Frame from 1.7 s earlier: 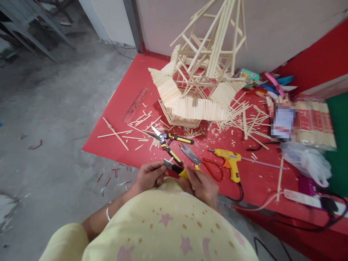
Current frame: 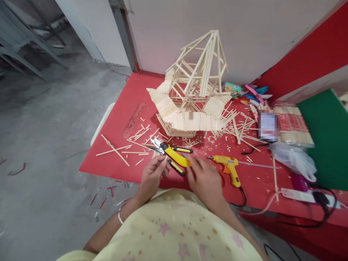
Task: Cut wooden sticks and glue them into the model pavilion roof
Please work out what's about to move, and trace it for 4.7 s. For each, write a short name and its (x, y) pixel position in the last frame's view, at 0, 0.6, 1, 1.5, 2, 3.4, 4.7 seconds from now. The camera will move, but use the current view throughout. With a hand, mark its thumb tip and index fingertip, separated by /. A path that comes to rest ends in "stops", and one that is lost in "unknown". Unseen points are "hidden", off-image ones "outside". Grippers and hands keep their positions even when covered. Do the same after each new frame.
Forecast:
yellow and black utility knife: (175, 156) (186, 159) (186, 159) (186, 159) (186, 159) (186, 159) (183, 162)
yellow-handled scissors: (202, 174) (205, 176) (214, 184) (197, 180) (198, 183) (200, 162) (200, 162)
short wooden stick: (165, 159) (179, 163) (185, 166) (183, 169) (185, 170) (179, 161) (165, 160)
left hand: (166, 160)/(169, 158) (182, 162)/(183, 165) (188, 165)/(188, 167) (186, 168)/(188, 173) (189, 170)/(191, 174) (182, 158)/(178, 154) (169, 157)/(170, 160)
right hand: (192, 171)/(191, 157) (216, 190)/(215, 174) (211, 194)/(215, 177) (198, 189)/(197, 172) (196, 192)/(194, 176) (186, 174)/(180, 173) (187, 170)/(185, 158)

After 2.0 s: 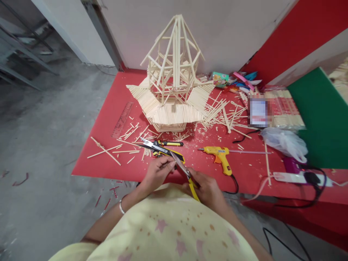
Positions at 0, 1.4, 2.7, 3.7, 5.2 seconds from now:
yellow and black utility knife: (165, 152) (165, 152) (167, 155) (170, 159) (181, 159)
yellow-handled scissors: (189, 175) (209, 191) stops
short wooden stick: (172, 163) (163, 155) (152, 156) (153, 154) (160, 151)
left hand: (176, 162)/(178, 167) (164, 151)/(162, 148) (155, 152)/(158, 155) (158, 154)/(158, 158) (162, 149)/(159, 143)
right hand: (186, 184)/(184, 169) (171, 167)/(167, 167) (176, 163)/(172, 152) (177, 167)/(172, 156) (159, 163)/(158, 171)

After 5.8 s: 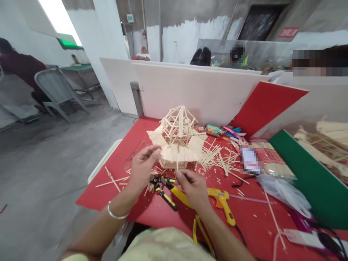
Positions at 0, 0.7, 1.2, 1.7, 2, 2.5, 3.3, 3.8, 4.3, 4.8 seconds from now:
yellow-handled scissors: (197, 220) (197, 220) (197, 220) (197, 220) (197, 220) (197, 220) (197, 220) (197, 220) (191, 206) (191, 206)
short wooden stick: (177, 166) (178, 130) (178, 129) (179, 128) (178, 128) (178, 129) (170, 160) (167, 192) (164, 191) (164, 191)
left hand: (161, 150)/(160, 148) (181, 121)/(173, 116) (183, 119)/(172, 115) (183, 118)/(173, 115) (182, 118)/(173, 115) (182, 119)/(175, 115) (167, 150)/(167, 148) (170, 188)/(171, 181) (166, 189)/(168, 189) (165, 190)/(168, 189)
right hand: (176, 172)/(174, 177) (177, 136)/(174, 146) (177, 136)/(173, 141) (177, 136)/(174, 140) (178, 136)/(174, 140) (177, 138)/(175, 139) (170, 169)/(164, 178) (195, 222)/(193, 206) (197, 223)/(198, 206) (205, 228)/(204, 207)

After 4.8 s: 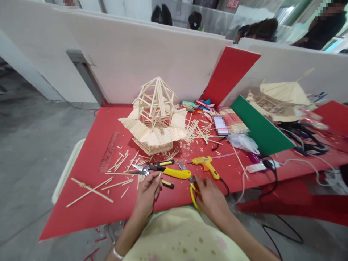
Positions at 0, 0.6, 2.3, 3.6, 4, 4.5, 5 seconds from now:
yellow and black utility knife: (175, 173) (175, 173) (175, 173) (175, 173) (160, 173) (174, 172) (172, 176)
yellow-handled scissors: (191, 181) (198, 185) (179, 185) (190, 177) (183, 169) stops
short wooden stick: (158, 178) (161, 175) (159, 177) hidden (147, 177) (149, 172) (155, 174)
right hand: (200, 191)/(196, 176) (203, 192)/(203, 175) (179, 194)/(179, 179) (197, 185)/(194, 174) (164, 177)/(163, 170) (172, 177)/(168, 167) (176, 182)/(171, 170)

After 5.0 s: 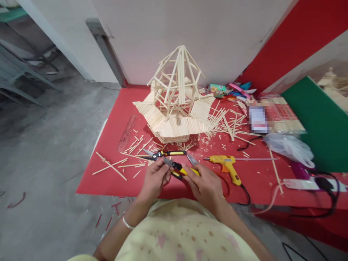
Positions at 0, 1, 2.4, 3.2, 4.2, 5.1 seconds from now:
yellow and black utility knife: (184, 170) (190, 172) (190, 174) (189, 178) (202, 166) (193, 171)
short wooden stick: (165, 166) (171, 167) (170, 168) (169, 168) (174, 162) (171, 167)
left hand: (171, 163)/(173, 160) (176, 165)/(173, 173) (174, 165)/(176, 162) (171, 168)/(170, 177) (171, 165)/(174, 161) (169, 168)/(170, 165)
right hand: (188, 178)/(183, 165) (192, 181)/(187, 169) (191, 182)/(187, 170) (189, 185)/(186, 172) (201, 175)/(200, 161) (201, 176)/(200, 164)

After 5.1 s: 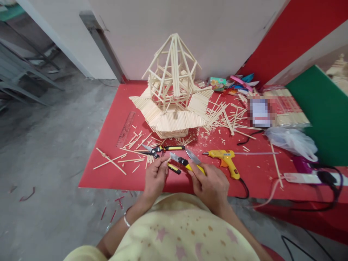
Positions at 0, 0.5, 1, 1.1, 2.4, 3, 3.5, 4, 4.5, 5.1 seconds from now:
yellow and black utility knife: (188, 165) (190, 158) (182, 165) (182, 165) (187, 177) stops
short wooden stick: (168, 161) (167, 158) (168, 171) (168, 171) (165, 147) (169, 84) stops
left hand: (166, 162)/(168, 159) (164, 159)/(168, 155) (170, 163)/(173, 162) (171, 162)/(173, 164) (160, 139)/(163, 138) (173, 61)/(158, 62) (175, 60)/(159, 60) (177, 58)/(159, 58) (177, 58)/(160, 57) (176, 60)/(159, 59)
right hand: (199, 170)/(198, 158) (194, 168)/(191, 155) (188, 174)/(184, 161) (188, 174)/(183, 162) (169, 161)/(169, 170) (168, 97)/(168, 115) (168, 95)/(164, 108) (172, 98)/(169, 105) (173, 98)/(171, 107) (173, 101)/(171, 103)

